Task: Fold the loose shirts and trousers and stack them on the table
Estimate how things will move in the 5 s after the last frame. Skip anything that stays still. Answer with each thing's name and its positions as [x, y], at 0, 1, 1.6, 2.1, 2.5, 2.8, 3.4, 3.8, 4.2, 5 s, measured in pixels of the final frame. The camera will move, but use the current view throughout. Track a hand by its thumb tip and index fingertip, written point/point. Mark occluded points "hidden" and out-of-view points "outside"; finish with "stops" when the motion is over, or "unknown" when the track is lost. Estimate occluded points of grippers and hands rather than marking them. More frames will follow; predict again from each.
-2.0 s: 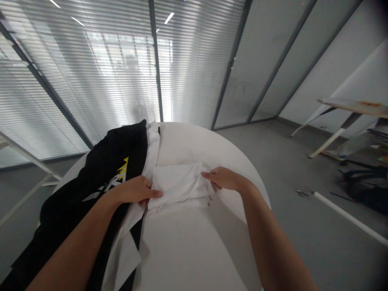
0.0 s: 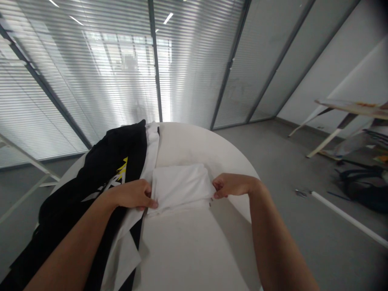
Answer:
folded white shirt: [181, 188] [178, 193] [172, 189] [182, 182] [227, 164] [238, 159] stops
left hand: [158, 205]/[143, 209] [173, 185]/[172, 170] [155, 174]/[155, 165] [140, 171]/[139, 161] [139, 171]/[138, 161] [139, 171]/[138, 161] [140, 171]/[139, 161] [140, 171]/[139, 161] [136, 166]/[134, 159] [121, 162]/[122, 156]
right hand: [217, 198]/[222, 196] [180, 180]/[181, 165] [179, 185]/[171, 176] [177, 179]/[176, 166] [215, 155]/[219, 150] [230, 150]/[235, 149] [204, 155]/[205, 147] [186, 169]/[188, 159] stops

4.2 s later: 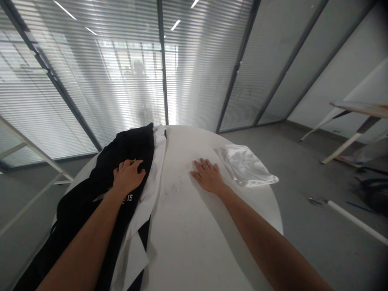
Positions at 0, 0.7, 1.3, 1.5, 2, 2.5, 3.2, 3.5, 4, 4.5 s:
black T-shirt with LIFE print: [105, 192] [103, 192] [112, 188] [114, 189] [115, 189] [120, 190] [118, 190] [118, 190] [135, 196] [135, 198]
left hand: [144, 168]/[142, 161] [130, 164]/[131, 158] [154, 166]/[161, 163] [158, 170]/[167, 168] [161, 171]/[171, 171] [172, 181]/[183, 183] [161, 172]/[165, 161] [151, 167]/[155, 162] [144, 164]/[145, 161] unknown
right hand: [193, 173]/[195, 162] [193, 172]/[195, 162] [193, 172]/[195, 162] [193, 172]/[195, 162] [193, 173]/[195, 162] [194, 169]/[193, 164] [169, 169]/[162, 164] [171, 178]/[168, 173] [177, 157]/[176, 161] unknown

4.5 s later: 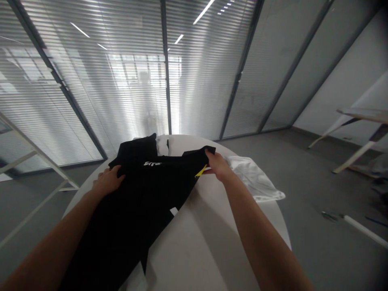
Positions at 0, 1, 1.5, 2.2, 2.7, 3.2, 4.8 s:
black T-shirt with LIFE print: [137, 214] [140, 223] [184, 192] [171, 220] [169, 224] [172, 225] [166, 213]

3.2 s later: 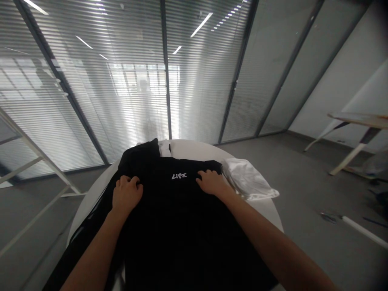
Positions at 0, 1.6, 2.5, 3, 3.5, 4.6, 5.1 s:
black T-shirt with LIFE print: [177, 222] [171, 212] [171, 208] [171, 209] [171, 209] [169, 210] [168, 210]
left hand: [139, 185]/[139, 182] [131, 157]/[131, 163] [137, 160]/[134, 158] [136, 163]/[135, 164] [135, 160]/[134, 160] [137, 160]/[129, 166] [125, 159]/[122, 157]
right hand: [197, 179]/[200, 175] [193, 170]/[193, 169] [195, 159]/[195, 154] [194, 160]/[196, 163] [198, 150]/[196, 148] [173, 171]/[172, 164] [174, 171]/[173, 164]

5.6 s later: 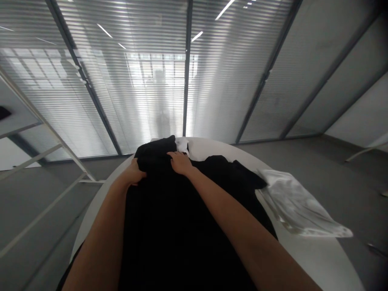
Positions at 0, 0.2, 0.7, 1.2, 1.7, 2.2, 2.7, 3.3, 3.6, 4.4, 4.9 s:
black T-shirt with LIFE print: [181, 221] [180, 220] [179, 220] [180, 222] [192, 223] [193, 225] [193, 225] [202, 223] [202, 223] [201, 221] [201, 219]
left hand: [150, 175]/[145, 162] [143, 168]/[139, 156] [144, 166]/[145, 159] [145, 159]/[147, 147] [176, 169]/[179, 149] [171, 171]/[170, 163] [174, 173]/[172, 162] [178, 176]/[175, 166] stops
right hand: [173, 159]/[168, 153] [168, 160]/[163, 150] [165, 155]/[160, 151] [171, 155]/[167, 149] [188, 157]/[180, 159] [187, 171]/[180, 162] [184, 171]/[184, 162] [235, 164]/[232, 158] [231, 171]/[232, 159] [222, 157]/[217, 150] [219, 165]/[217, 165]

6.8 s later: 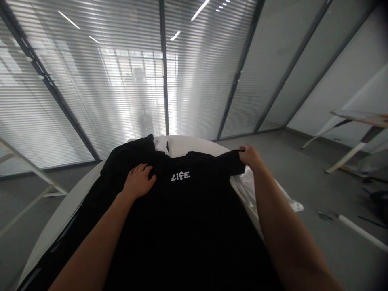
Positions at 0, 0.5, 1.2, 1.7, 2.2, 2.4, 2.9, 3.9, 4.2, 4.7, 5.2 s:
left hand: [154, 175]/[152, 167] [154, 175]/[151, 167] [154, 175]/[151, 167] [154, 175]/[151, 167] [154, 175]/[151, 167] [154, 175]/[152, 167] [154, 175]/[152, 167] [154, 175]/[152, 167] [154, 175]/[152, 167] [144, 154]/[140, 154] [160, 154]/[156, 153]
right hand: [239, 151]/[238, 146] [231, 153]/[230, 140] [233, 157]/[231, 150] [231, 159]/[232, 154] [228, 146]/[225, 143] [225, 145]/[221, 143] [205, 154]/[202, 150] [217, 178]/[217, 170] [205, 159]/[209, 156] [207, 156]/[204, 149] [205, 155]/[204, 153]

